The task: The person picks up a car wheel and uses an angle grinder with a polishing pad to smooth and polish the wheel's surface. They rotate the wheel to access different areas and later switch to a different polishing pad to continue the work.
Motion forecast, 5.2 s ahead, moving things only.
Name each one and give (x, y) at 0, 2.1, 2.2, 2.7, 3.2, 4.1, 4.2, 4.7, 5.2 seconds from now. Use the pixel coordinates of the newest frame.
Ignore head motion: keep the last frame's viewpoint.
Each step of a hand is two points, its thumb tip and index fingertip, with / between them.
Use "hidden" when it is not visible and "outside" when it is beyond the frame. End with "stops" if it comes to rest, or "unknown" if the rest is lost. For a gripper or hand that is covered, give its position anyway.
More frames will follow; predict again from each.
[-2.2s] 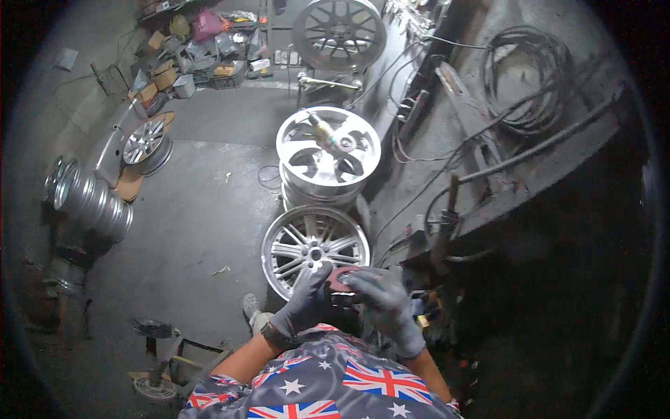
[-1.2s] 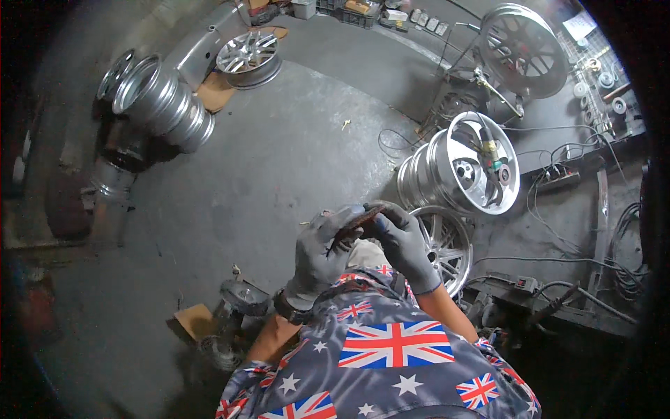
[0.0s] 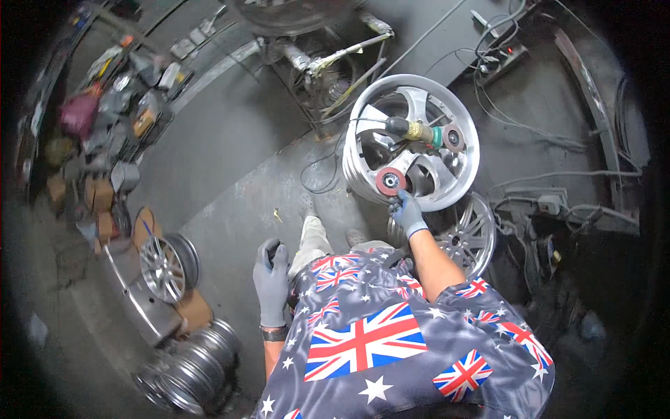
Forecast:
red flap disc: (390, 181) (416, 158) stops
angle grinder: (418, 131) (384, 98) (330, 74) (183, 65) (164, 74) (187, 102) (188, 106) (192, 128) (188, 125)
worn pale flap disc: (453, 137) (418, 72) (374, 30) (183, 5) (198, 38) (220, 77) (220, 73) (211, 95) (212, 89)
metal grinder lock nut: (453, 137) hidden (353, 42) (193, 16) (216, 47) (257, 101) (252, 91) (242, 118) (253, 117)
left hand: (280, 249)/(277, 243) (326, 101)/(321, 82) (316, 82)/(327, 70) (178, 60)/(187, 37) (176, 96)/(190, 39) (188, 117)/(227, 78) (190, 114)/(227, 88) (193, 123)/(222, 133) (194, 119)/(224, 125)
right hand: (401, 189)/(398, 190) (382, 104)/(382, 107) (322, 93)/(325, 96) (191, 129)/(212, 103) (187, 86)/(224, 31) (213, 76)/(252, 66) (208, 71)/(246, 60) (200, 118)/(213, 72) (209, 104)/(219, 92)

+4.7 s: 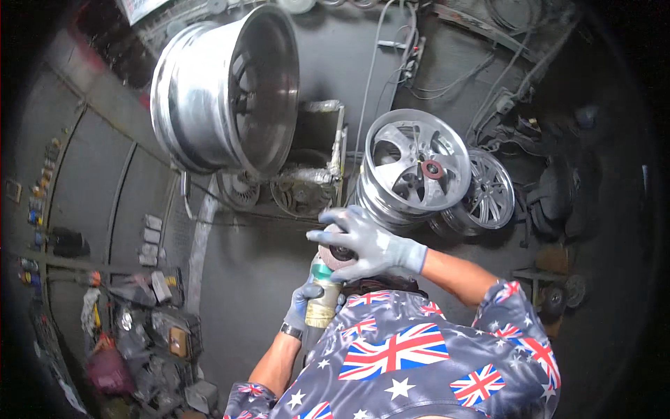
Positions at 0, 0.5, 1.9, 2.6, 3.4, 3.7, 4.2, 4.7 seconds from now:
angle grinder: (323, 291) (323, 292) (314, 306) (319, 254) (310, 247) (312, 242) (313, 239) (316, 213)
worn pale flap disc: (337, 247) (335, 242) (318, 253) (360, 109) (362, 5) (358, 3) hidden hidden
metal grinder lock nut: (341, 250) (338, 242) (344, 231) hidden hidden hidden hidden hidden
left hand: (315, 288)/(338, 275) (316, 284)/(338, 267) (302, 296)/(331, 281) (307, 255)/(335, 244) (297, 250)/(319, 232) (296, 245)/(318, 228) (296, 234)/(322, 227) (304, 206)/(328, 210)
right hand: (339, 273)/(320, 229) (344, 254)/(342, 238) (351, 219)/(343, 224) (380, 118)/(382, 123) (371, 10)/(370, 19) (371, 19)/(373, 30) (445, 160)/(446, 167) (446, 179)/(443, 184)

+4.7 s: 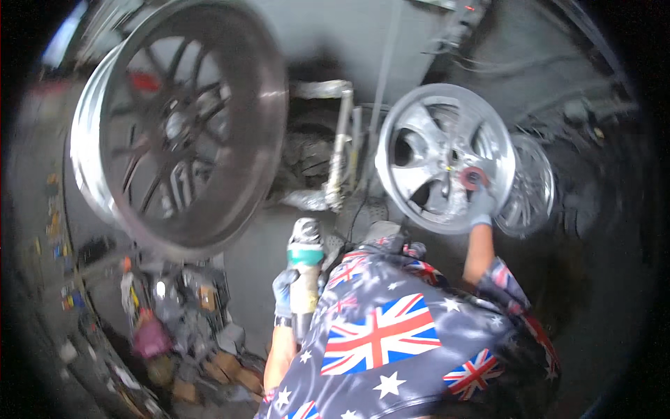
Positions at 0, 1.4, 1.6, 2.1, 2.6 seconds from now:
red flap disc: (473, 179) (273, 280) (278, 276) (257, 290) (250, 289)
angle grinder: (305, 274) (257, 300) stops
metal grinder lock nut: hidden (280, 275) (285, 271) (260, 289) (253, 288)
left hand: (291, 273)/(321, 261) (251, 293)/(280, 279) (251, 291)/(280, 280) (253, 289)/(281, 285) (250, 292)/(275, 286)
right hand: (479, 179)/(475, 182) (286, 286)/(297, 294) (296, 293)/(305, 291) (270, 294)/(267, 288) (262, 296)/(255, 290)

